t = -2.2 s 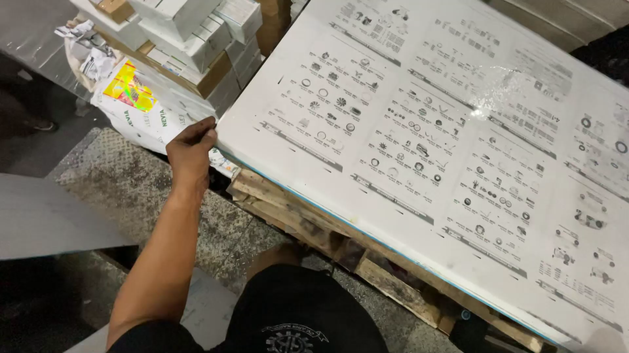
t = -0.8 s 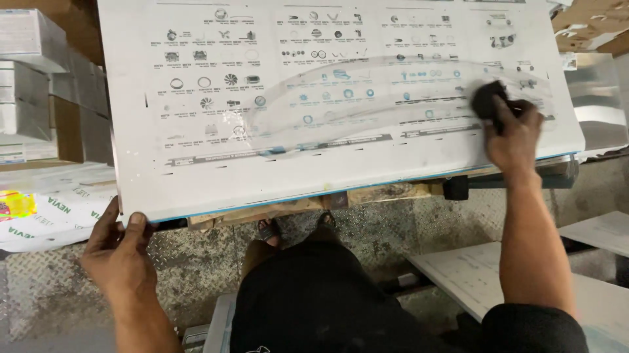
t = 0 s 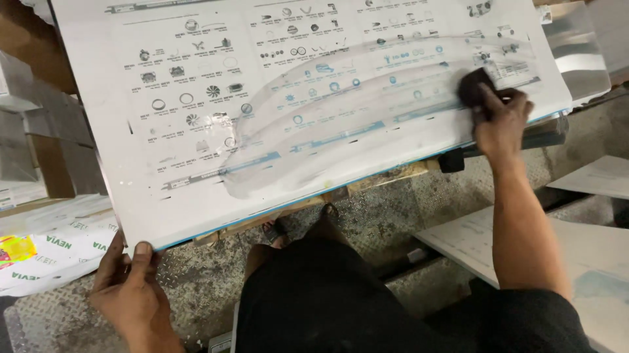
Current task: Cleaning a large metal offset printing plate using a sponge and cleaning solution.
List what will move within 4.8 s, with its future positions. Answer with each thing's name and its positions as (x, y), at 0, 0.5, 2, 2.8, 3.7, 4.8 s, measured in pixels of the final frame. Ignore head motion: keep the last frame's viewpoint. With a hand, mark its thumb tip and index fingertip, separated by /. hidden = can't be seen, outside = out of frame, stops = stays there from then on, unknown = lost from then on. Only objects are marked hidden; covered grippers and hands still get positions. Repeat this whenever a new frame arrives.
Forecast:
large metal printing plate: (295, 54) (298, 45) (322, 38) (269, 119) (293, 52) (301, 56)
black sponge: (476, 89) (285, 162) outside hidden outside (242, 158)
left hand: (144, 246)/(119, 233) (147, 242)/(127, 228) (152, 256)/(127, 243) (156, 267)/(128, 255) (153, 278)/(145, 281) (149, 274)/(140, 275)
right hand: (476, 110)/(482, 86) (297, 188)/(279, 161) outside (208, 44)/(187, 21) (146, 23)/outside (278, 160)/(245, 166)

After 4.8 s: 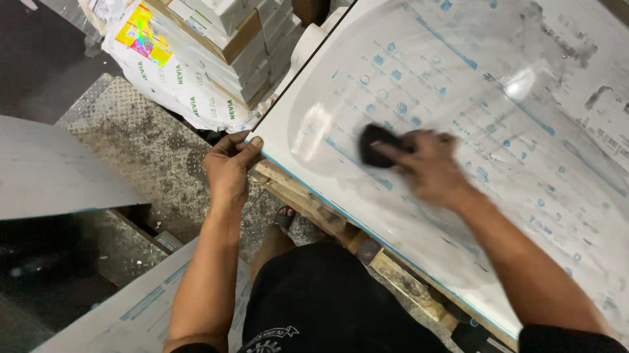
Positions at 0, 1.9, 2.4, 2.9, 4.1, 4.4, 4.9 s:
large metal printing plate: (501, 132) (462, 131) (493, 136) (527, 143) (493, 129) (490, 116) (504, 117)
black sponge: (379, 146) outside outside (537, 134) outside outside outside
left hand: (257, 141)/(250, 136) (270, 131)/(273, 113) unknown
right hand: (397, 173)/(376, 152) outside outside (532, 160)/(544, 128) outside outside outside

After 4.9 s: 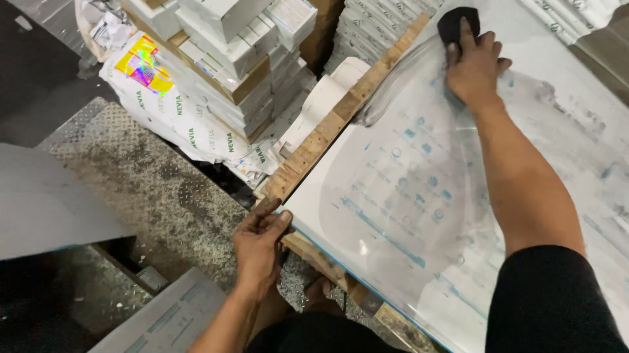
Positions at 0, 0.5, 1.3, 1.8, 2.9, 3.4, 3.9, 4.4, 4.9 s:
large metal printing plate: (511, 191) (509, 182) (507, 193) (482, 176) (503, 210) (522, 223) (498, 223) (506, 237) (513, 249)
black sponge: (458, 26) (392, 91) (404, 75) hidden (625, 81) (514, 25) outside (589, 63) outside
left hand: (287, 217)/(281, 201) (283, 219)/(277, 208) (284, 234)/(279, 215) (275, 236)/(271, 222) (293, 117)/(300, 112) (371, 91)/(374, 79) (359, 93)/(364, 83) (357, 89)/(354, 85) (347, 93)/(342, 88)
right hand: (442, 56)/(450, 27) (395, 121)/(390, 94) (411, 91)/(417, 62) outside (598, 96)/outside (497, 47)/(518, 25) (618, 115)/outside (576, 83)/(592, 62) (609, 117)/outside

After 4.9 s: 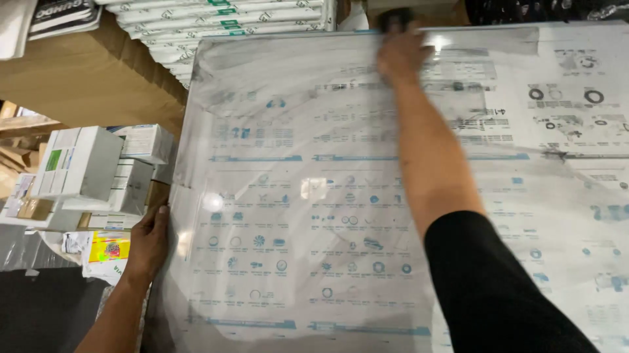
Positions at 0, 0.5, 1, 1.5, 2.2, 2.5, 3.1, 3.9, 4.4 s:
large metal printing plate: (418, 186) (408, 182) (401, 172) (396, 161) (385, 170) (380, 173) (375, 172) (365, 179) (377, 183)
black sponge: (395, 21) (368, 54) (294, 64) (415, 47) (284, 110) (534, 109) (278, 147) (406, 201) (221, 272)
left hand: (164, 208)/(167, 200) (168, 204)/(173, 195) (167, 201)/(171, 191) (164, 191)/(168, 182) (167, 189)/(173, 180) (167, 188)/(172, 179) (165, 190)/(173, 179) (165, 188)/(174, 175) (165, 195)/(172, 182)
right hand: (381, 43)/(397, 22) (376, 72)/(371, 51) (296, 86)/(297, 66) (417, 69)/(418, 45) (304, 132)/(291, 107) (519, 121)/(539, 98) (299, 174)/(282, 151) (413, 234)/(412, 205) (250, 293)/(229, 266)

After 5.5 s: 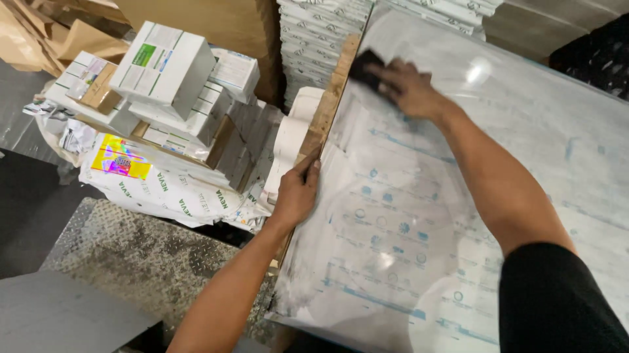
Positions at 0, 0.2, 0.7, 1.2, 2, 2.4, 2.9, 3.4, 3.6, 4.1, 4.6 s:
large metal printing plate: (501, 211) (499, 212) (513, 215) (521, 240) (493, 233) (489, 215) (592, 239) outside outside outside outside
black sponge: (367, 69) (371, 84) (401, 219) (455, 175) (489, 336) outside outside outside outside outside outside
left hand: (317, 161)/(319, 147) (315, 162)/(318, 148) (316, 163)/(318, 149) (317, 169)/(320, 153) (337, 163)/(341, 158) (326, 163)/(327, 156) outside outside outside outside outside
right hand: (382, 85)/(370, 65) (392, 97)/(376, 78) (435, 237)/(411, 216) (465, 215)/(470, 187) outside/(511, 348) outside outside outside outside outside outside

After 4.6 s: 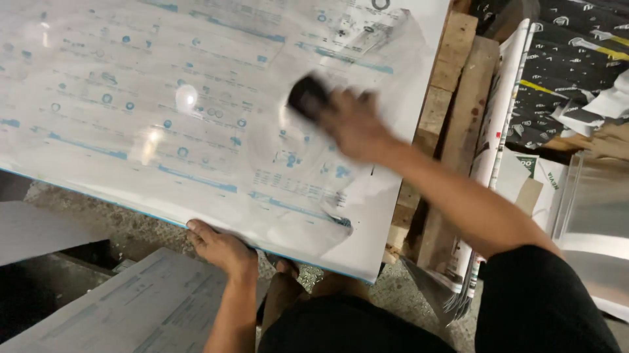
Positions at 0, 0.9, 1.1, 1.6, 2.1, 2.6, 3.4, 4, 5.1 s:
large metal printing plate: (182, 69) (170, 41) (179, 40) (192, 36) (194, 42) (207, 87) (186, 135) (197, 142) hidden
black sponge: (310, 98) hidden hidden hidden hidden hidden (374, 107) (307, 201) (272, 86)
left hand: (188, 223)/(191, 214) (183, 213)/(200, 209) (184, 211)/(201, 208) (182, 210)/(201, 210) (184, 211)/(202, 211) (181, 212)/(200, 215) (169, 221)/(186, 208) (163, 218)/(178, 204) unknown

